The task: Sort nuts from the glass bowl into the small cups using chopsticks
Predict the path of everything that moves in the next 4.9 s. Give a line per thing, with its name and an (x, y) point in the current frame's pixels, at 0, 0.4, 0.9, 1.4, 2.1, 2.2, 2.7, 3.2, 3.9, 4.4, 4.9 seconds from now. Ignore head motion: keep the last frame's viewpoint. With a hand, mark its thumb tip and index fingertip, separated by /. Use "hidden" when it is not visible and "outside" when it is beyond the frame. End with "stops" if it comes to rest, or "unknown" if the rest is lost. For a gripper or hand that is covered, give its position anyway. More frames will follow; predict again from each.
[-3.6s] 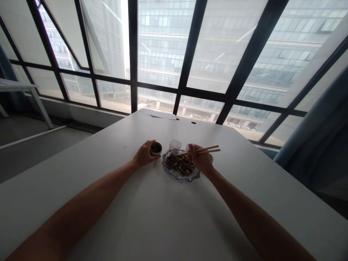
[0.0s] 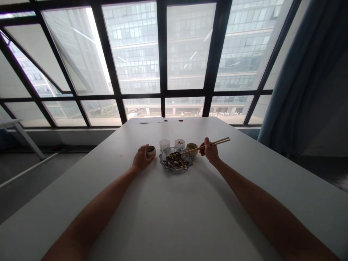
wooden chopsticks: (206, 146) (207, 147) (203, 140) (191, 133) (175, 135) (174, 136) (179, 134) (192, 134) (193, 150) stops
round ceramic cup: (150, 152) (149, 150) (148, 144) (148, 144) (148, 144) (148, 144) (148, 144) (148, 144) (148, 144) (149, 147) (149, 148)
translucent hexagonal plastic cup: (164, 146) (164, 146) (165, 143) (165, 142) (157, 138) (157, 138) (159, 140) (165, 141) (164, 145) stops
left hand: (153, 155)/(149, 145) (152, 152)/(148, 142) (168, 145)/(163, 136) (167, 147)/(166, 135) (158, 140)/(155, 131) (159, 140)/(155, 132) (160, 142)/(157, 132) (166, 144)/(165, 134) (158, 149)/(156, 143) (152, 155)/(143, 145) (154, 157)/(147, 146)
right hand: (206, 136)/(201, 147) (206, 135)/(201, 147) (206, 129)/(201, 139) (187, 126)/(183, 136) (168, 131)/(171, 139) (167, 132)/(170, 140) (173, 129)/(175, 137) (184, 128)/(183, 136) (184, 148)/(190, 155) (186, 148)/(190, 155) (184, 151)/(187, 156)

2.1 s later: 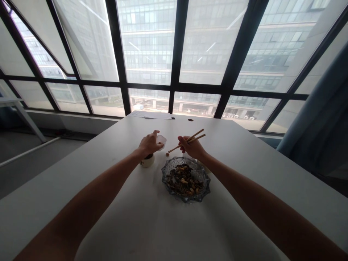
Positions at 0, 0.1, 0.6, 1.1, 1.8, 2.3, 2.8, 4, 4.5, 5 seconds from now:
wooden chopsticks: (186, 143) (185, 143) (194, 143) (215, 147) (213, 172) (218, 173) (217, 175) (219, 172) (220, 169) (181, 157)
round ceramic cup: (147, 161) (147, 161) (147, 161) (147, 161) (147, 161) (148, 159) (148, 163) (151, 167) (146, 168) (146, 167)
translucent hexagonal plastic cup: (161, 141) (161, 142) (163, 144) (171, 147) (170, 152) stops
left hand: (162, 144)/(159, 132) (163, 145)/(159, 132) (165, 147)/(162, 133) (172, 152)/(172, 138) (160, 159)/(159, 150) (152, 164)/(143, 148) (154, 168)/(147, 150) (155, 172)/(152, 153) stops
right hand: (178, 137)/(180, 146) (176, 138)/(179, 147) (186, 136)/(185, 146) (205, 138)/(199, 147) (199, 167)/(207, 177) (202, 167)/(207, 178) (200, 171)/(202, 177) (203, 165)/(205, 175) (206, 160)/(203, 167) (168, 152)/(170, 161)

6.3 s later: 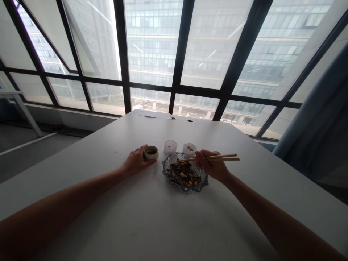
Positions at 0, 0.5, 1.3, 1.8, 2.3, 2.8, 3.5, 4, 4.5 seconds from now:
wooden chopsticks: (210, 158) (217, 157) (214, 150) (212, 157) (222, 147) (236, 146) (210, 160) (221, 155) (209, 162)
right hand: (196, 152)/(197, 162) (203, 148)/(201, 156) (201, 142)/(198, 154) (200, 152)/(202, 164) (221, 134)/(214, 146) (225, 135)/(217, 150) (200, 149)/(201, 165) (208, 144)/(212, 162) (199, 152)/(201, 168)

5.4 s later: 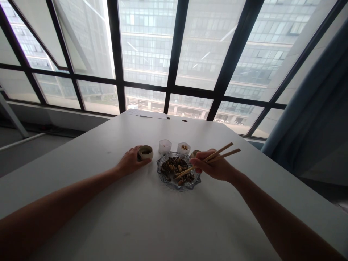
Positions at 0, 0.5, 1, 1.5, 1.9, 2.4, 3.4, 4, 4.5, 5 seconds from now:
wooden chopsticks: (207, 161) (206, 163) (207, 155) (235, 143) (244, 141) (246, 143) (245, 140) (200, 161) (206, 155) (228, 144)
round ceramic cup: (196, 154) (196, 154) (196, 154) (196, 154) (207, 159) (208, 160) (199, 158) stops
left hand: (150, 159)/(145, 149) (150, 159)/(145, 149) (150, 160)/(145, 149) (150, 155)/(144, 141) (204, 167)/(201, 147) (204, 169)/(208, 145) (198, 151)/(198, 145) (163, 168)/(169, 156) stops
right hand: (190, 161)/(197, 171) (189, 163)/(199, 174) (197, 145)/(197, 158) (218, 136)/(217, 148) (230, 134)/(227, 146) (234, 135)/(231, 147) (234, 131)/(228, 143) (188, 154)/(189, 165) (196, 146)/(194, 158) (217, 137)/(218, 148)

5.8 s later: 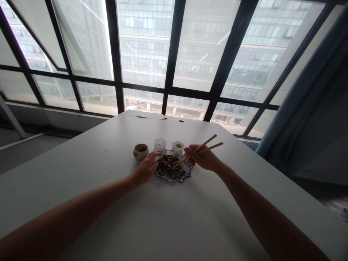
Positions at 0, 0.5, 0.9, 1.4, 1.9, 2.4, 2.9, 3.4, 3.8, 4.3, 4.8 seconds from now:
wooden chopsticks: (196, 152) (202, 155) (196, 154) (198, 152) (198, 153) (229, 137) (231, 140) (225, 142) (234, 139) (205, 147) (204, 152)
left hand: (157, 163)/(163, 156) (157, 163)/(163, 156) (157, 163)/(163, 156) (157, 163)/(163, 156) (157, 163)/(163, 156) (194, 163)/(192, 146) (197, 165)/(201, 146) (198, 164)/(203, 146) (197, 159)/(198, 145) (146, 147)/(145, 140) (146, 156)/(140, 142)
right hand: (184, 149)/(188, 159) (187, 151)/(196, 162) (182, 152)/(189, 162) (186, 148)/(191, 158) (185, 148)/(191, 159) (218, 130)/(218, 142) (216, 133)/(221, 145) (208, 141)/(215, 149) (221, 130)/(220, 142) (186, 147)/(193, 157) (193, 143)/(195, 155)

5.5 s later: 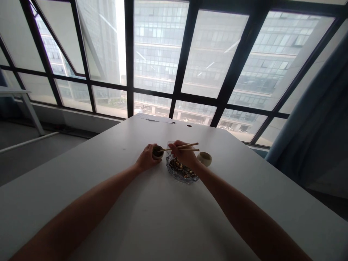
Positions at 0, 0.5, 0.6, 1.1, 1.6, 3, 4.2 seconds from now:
wooden chopsticks: (180, 148) (207, 156) (209, 161) (212, 162) (222, 152) (217, 147) (223, 146)
left hand: (160, 159)/(158, 145) (160, 159)/(157, 144) (160, 159)/(157, 144) (160, 158)/(156, 144) (160, 158)/(156, 144) (160, 153)/(153, 142) (169, 151)/(164, 139)
right hand: (169, 143)/(174, 151) (199, 148)/(197, 159) (199, 152)/(197, 163) (212, 151)/(205, 161) (218, 142)/(212, 150) (212, 136)/(210, 147) (219, 136)/(214, 147)

